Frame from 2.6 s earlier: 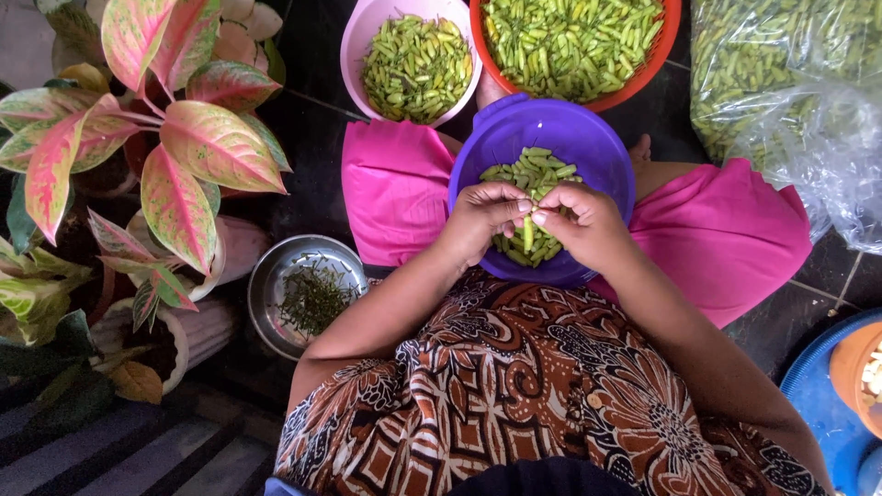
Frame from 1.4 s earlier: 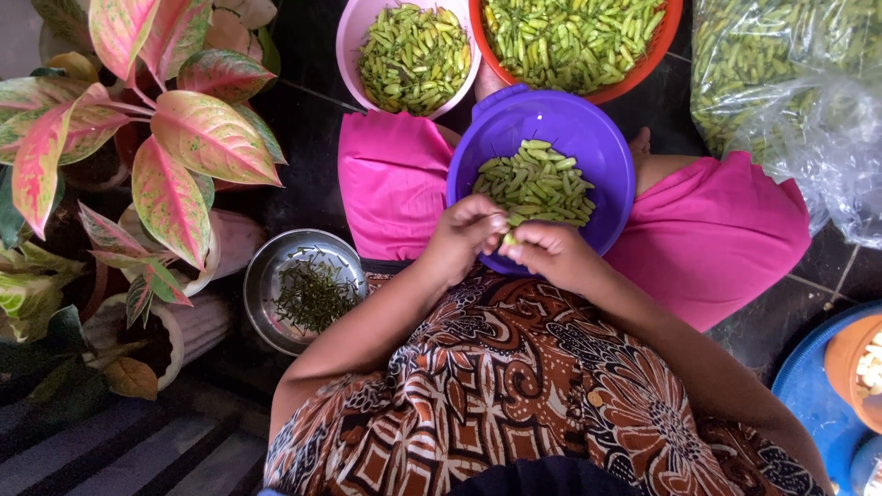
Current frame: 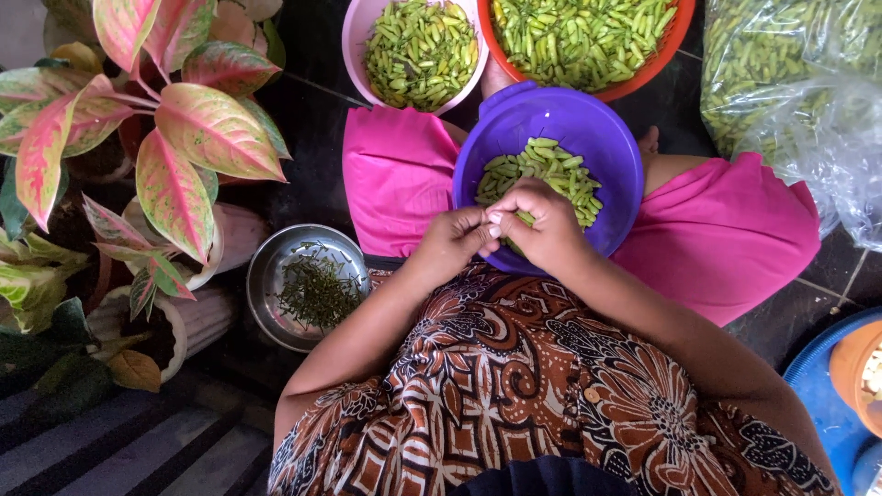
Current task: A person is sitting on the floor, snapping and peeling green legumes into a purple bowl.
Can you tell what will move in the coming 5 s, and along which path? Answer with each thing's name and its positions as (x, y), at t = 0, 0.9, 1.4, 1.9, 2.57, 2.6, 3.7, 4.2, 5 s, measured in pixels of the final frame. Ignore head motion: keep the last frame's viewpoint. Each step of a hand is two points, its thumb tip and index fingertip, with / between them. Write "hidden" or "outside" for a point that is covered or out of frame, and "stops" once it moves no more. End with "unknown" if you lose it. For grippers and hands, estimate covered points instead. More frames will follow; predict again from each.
left hand: (493, 228)/(498, 226) (420, 97)/(419, 75) (446, 98)/(434, 90) (421, 80)/(428, 80) (438, 63)/(441, 60) (454, 77)/(457, 74) (541, 194)/(543, 192) (545, 201)/(545, 198) (311, 249)/(311, 233)
right hand: (496, 211)/(499, 213) (740, 258)/(748, 256) (736, 256)/(743, 252) (737, 256)/(744, 254) (704, 240)/(715, 226) (685, 237)/(699, 214) (607, 187)/(601, 186) (573, 202)/(576, 195) (723, 240)/(731, 228)

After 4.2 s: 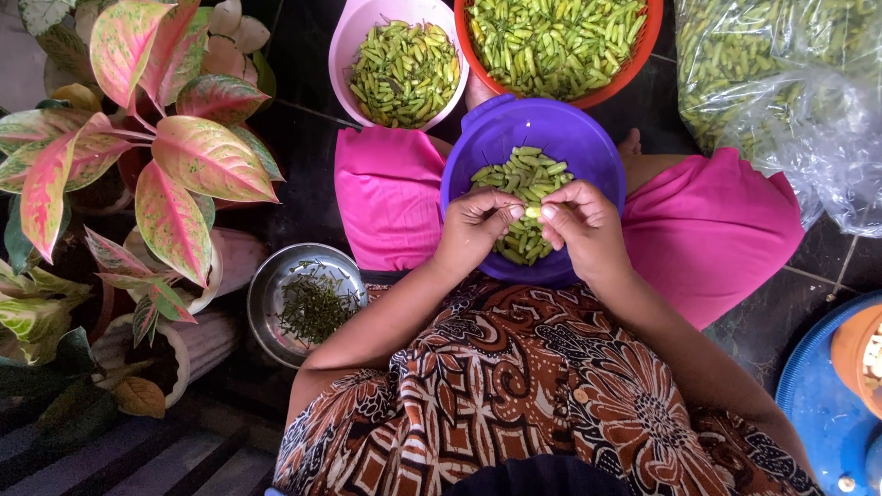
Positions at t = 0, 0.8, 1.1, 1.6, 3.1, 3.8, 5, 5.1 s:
small bunch of green pods: hidden hidden hidden hidden (527, 234) (497, 215) (515, 231) (518, 234)
left hand: (518, 209)/(518, 207) (297, 272)/(297, 256) (402, 116)/(405, 106) (434, 92)/(428, 89) (533, 215)/(546, 219) (502, 191)/(510, 196) (516, 218)/(514, 221) (516, 222)/(513, 225)
right hand: (545, 208)/(548, 201) (694, 235)/(700, 223) (735, 248)/(741, 248) (730, 252)/(736, 249) (541, 210)/(540, 195) (533, 216)/(531, 204) (527, 229)/(530, 252) (530, 232)/(535, 254)

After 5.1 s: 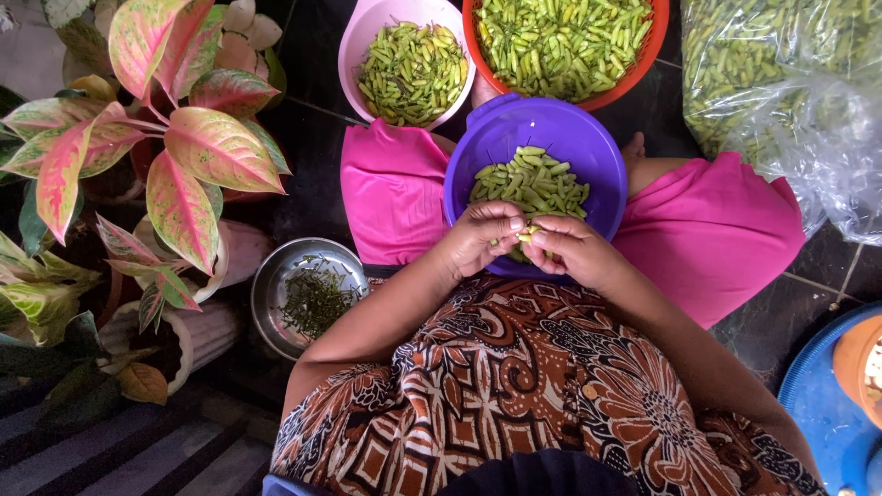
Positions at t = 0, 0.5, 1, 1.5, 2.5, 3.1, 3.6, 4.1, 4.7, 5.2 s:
small bunch of green pods: (521, 234) (520, 247) (469, 237) (418, 226) (482, 255) (484, 257) (480, 240) (496, 247) (514, 256) hidden
left hand: (520, 223)/(517, 225) (509, 220)/(514, 218) (303, 286)/(299, 289) (413, 187)/(419, 202) (465, 201)/(513, 202) (497, 222)/(499, 225) (466, 197)/(491, 194) (511, 247)/(510, 239) (439, 257)/(439, 253) (341, 272)/(333, 262)
right hand: (533, 232)/(538, 255) (533, 238)/(540, 262) (533, 225)/(538, 210) (536, 224)/(531, 207) (513, 233)/(510, 226) (531, 222)/(528, 216) (489, 250)/(491, 234) (515, 265)/(519, 260) (528, 256)/(529, 250) (480, 201)/(479, 184)

